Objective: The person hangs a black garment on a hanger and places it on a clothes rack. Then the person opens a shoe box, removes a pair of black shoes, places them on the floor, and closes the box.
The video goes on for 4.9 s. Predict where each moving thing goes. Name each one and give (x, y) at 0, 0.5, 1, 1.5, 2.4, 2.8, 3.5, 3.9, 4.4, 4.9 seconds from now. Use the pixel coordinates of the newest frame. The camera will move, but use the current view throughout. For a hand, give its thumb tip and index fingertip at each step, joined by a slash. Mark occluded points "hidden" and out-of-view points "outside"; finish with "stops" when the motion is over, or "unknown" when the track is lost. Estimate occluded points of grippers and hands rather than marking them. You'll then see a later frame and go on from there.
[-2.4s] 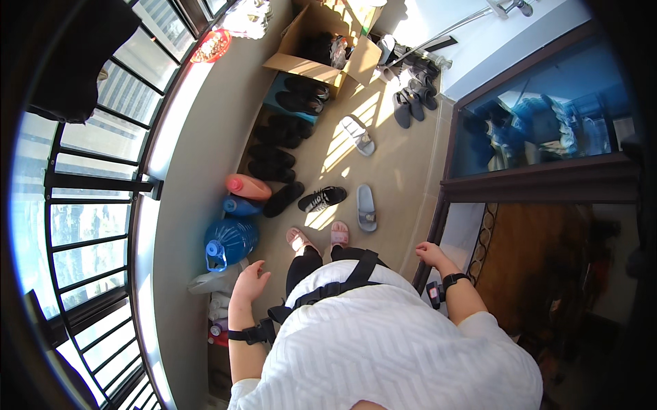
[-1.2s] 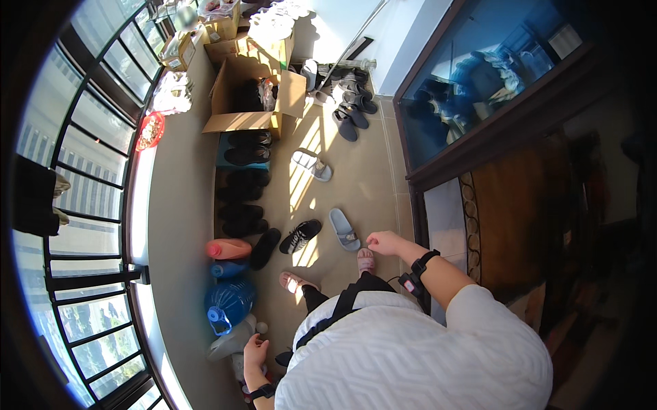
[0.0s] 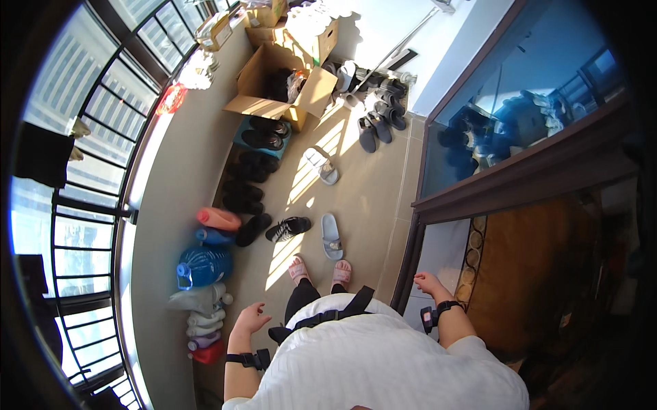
pair of black leather dress shoes: (265, 133) (265, 133) (265, 133) (265, 133) (265, 133) (265, 133) (265, 133) (266, 136) (281, 167) (281, 196)
left hand: (270, 318)/(263, 304) (277, 328)/(270, 314) (238, 319)/(233, 305) (242, 319)/(237, 309) (281, 261)/(273, 256) (298, 218)/(294, 215) (274, 215)/(265, 211) (285, 216)/(279, 209) (283, 210)/(276, 204) (282, 212)/(275, 206)
right hand: (413, 280)/(414, 278) (414, 278)/(414, 276) (384, 281)/(386, 278) (382, 261)/(384, 258) (346, 145)/(349, 144) (299, 180)/(299, 178) (277, 127)/(278, 119) (276, 139)/(281, 132) (295, 157)/(297, 153) (292, 196)/(295, 191)

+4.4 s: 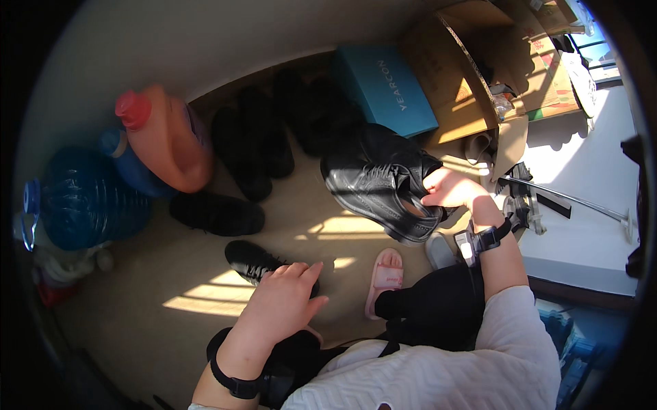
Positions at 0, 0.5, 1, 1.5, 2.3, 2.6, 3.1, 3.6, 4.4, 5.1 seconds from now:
pair of black leather dress shoes: (382, 182) (316, 214) (317, 219) stops
blue shoe box base: (361, 102) (361, 102) (361, 102) (361, 102) (361, 102) (361, 102) (361, 102) (361, 102) (377, 108) (376, 106)
blue YEARCON box lid: (388, 87) (388, 87) (388, 87) (390, 87) (409, 66) (407, 60) (408, 59) (394, 82) stops
right hand: (427, 201)/(434, 196) (342, 243)/(351, 237) (402, 123)/(403, 136) (395, 124)/(389, 128) (439, 79)/(422, 82) (448, 71)/(431, 76) (455, 71)/(435, 74) (406, 129)/(402, 130) (415, 120)/(412, 120) (410, 132)/(404, 130)

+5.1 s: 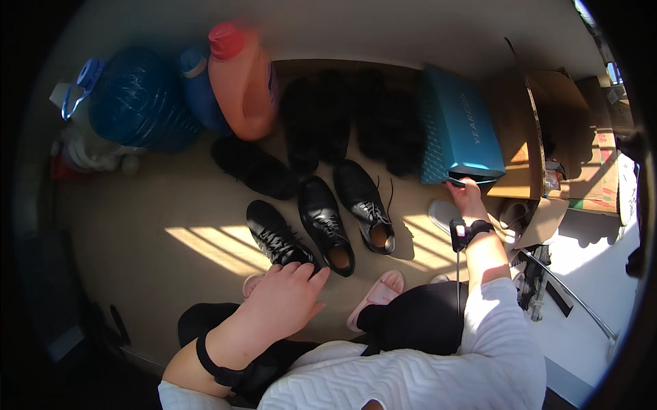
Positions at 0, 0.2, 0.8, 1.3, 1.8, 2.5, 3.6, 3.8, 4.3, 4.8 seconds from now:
blue shoe box base: (443, 138) (456, 152) (324, 211) (179, 270) (181, 263) (171, 269) stops
blue YEARCON box lid: (467, 123) (483, 137) (330, 168) (144, 270) (158, 323) stops
black leather work boot: hidden hidden hidden (205, 292) (185, 278) (192, 269) (139, 293) (116, 291) (103, 276) (103, 276)
black leather work boot: hidden hidden hidden (197, 227) (190, 240) (168, 255) stops
left hand: (318, 306)/(323, 271) (316, 296)/(322, 265) (213, 220)/(200, 178) (123, 338)/(122, 327) (181, 362)/(185, 356) (169, 255)/(168, 245) (129, 309)/(130, 303) (107, 311)/(106, 304) (95, 292)/(90, 289) (100, 294)/(99, 291)
right hand: (462, 177)/(457, 172) (469, 198)/(462, 195) (427, 218)/(422, 206) (232, 260)/(225, 229) (237, 265)/(241, 237) (280, 271)/(272, 260) (349, 245)/(341, 233) (348, 243)/(338, 233) (357, 237)/(349, 229) (360, 240)/(352, 229)

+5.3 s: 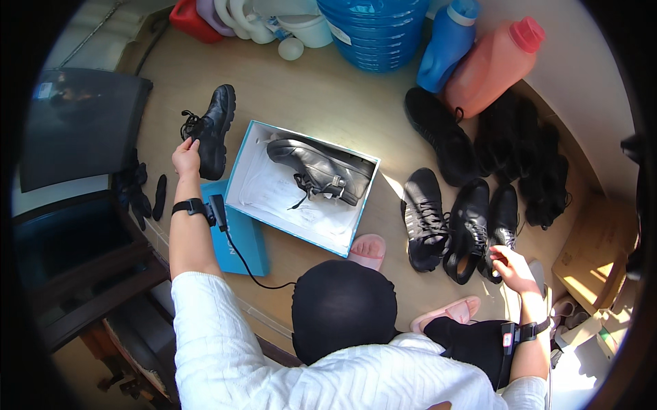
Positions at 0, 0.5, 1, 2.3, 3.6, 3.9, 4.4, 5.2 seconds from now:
pair of black leather dress shoes: (483, 229) (483, 229) (483, 229) (483, 229) (513, 236) (514, 247) stops
blue shoe box base: (303, 189) (303, 189) (303, 189) (303, 189) (356, 158) (350, 156) stops
black leather work boot: (210, 131) (234, 134) (234, 134) (240, 121) (237, 136) stops
black leather work boot: (319, 170) (319, 170) (323, 173) (319, 89) stops
left hand: (196, 140)/(190, 135) (302, 201)/(285, 199) (300, 172)/(292, 177) (261, 103)/(254, 89) (301, 187)/(305, 188) (290, 191)/(283, 195) (237, 323)/(226, 291) (473, 289)/(481, 274)
right hand: (496, 262)/(493, 250) (494, 264)/(492, 252) (499, 265)/(496, 254) (500, 275)/(498, 259) (498, 264)/(500, 263) (523, 201)/(523, 191) (511, 175)/(513, 156) (520, 197)/(533, 181)

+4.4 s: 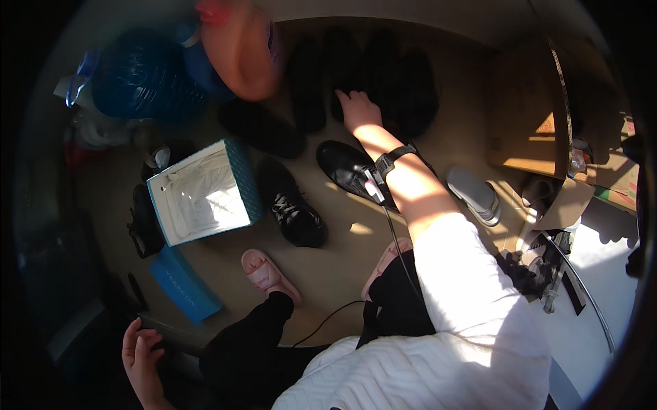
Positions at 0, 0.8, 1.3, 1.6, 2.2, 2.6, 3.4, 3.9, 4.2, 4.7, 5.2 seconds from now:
pair of black chunky-soled sneakers: (400, 82) (403, 81) (422, 88) (415, 113) (344, 129) (343, 121) (348, 119) (381, 115) (419, 120) (445, 112) (440, 94)
left hand: (141, 333)/(137, 319) (284, 254)/(292, 235) (312, 274)/(314, 252) (325, 262)/(328, 242) (323, 264)/(322, 246) (325, 265)/(325, 244) stops
right hand: (348, 109)/(340, 90) (380, 119)/(390, 94) (441, 98)/(451, 92) (460, 137)/(456, 131) (413, 197)/(417, 181) (427, 187)/(418, 171) (419, 169)/(429, 150) (437, 143)/(441, 135) (489, 131)/(471, 130) (506, 129)/(489, 126) (451, 99)/(468, 98)

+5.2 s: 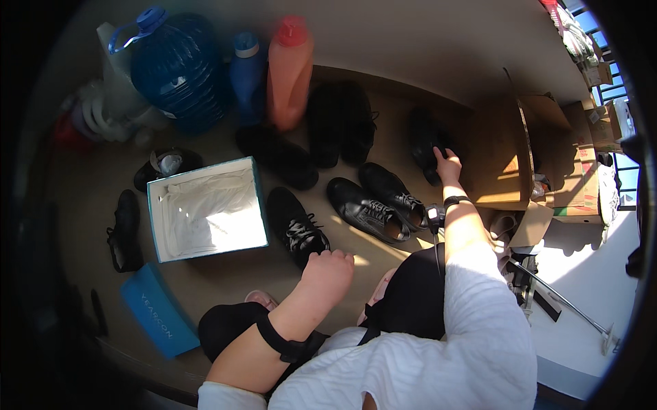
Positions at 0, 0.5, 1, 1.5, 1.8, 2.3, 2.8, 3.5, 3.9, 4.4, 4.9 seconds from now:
pair of black chunky-soled sneakers: (433, 143) (409, 146) stops
pair of black leather sneakers: (341, 123) (341, 123) (335, 121) (375, 133) (381, 147) (372, 164) (368, 159) (255, 188) (190, 216) (199, 211) (206, 221)
left hand: (346, 279)/(342, 262) (343, 274)/(345, 262) (333, 280)/(337, 269) (345, 275)/(348, 264) (353, 287)/(354, 276) (349, 294)/(347, 283) (346, 293)/(347, 282) (364, 305)/(364, 292) (364, 308)/(360, 296) (359, 306)/(361, 293) (352, 330)/(362, 303)
right hand: (435, 149)/(446, 149) (395, 148)/(404, 138) (331, 162)/(335, 141) (389, 148)/(391, 137) (416, 200)/(416, 191) (419, 208)/(416, 202) (423, 203)/(419, 198) (330, 215)/(326, 211) (242, 225)/(236, 218) (246, 221)/(245, 219) (235, 223)/(237, 220)

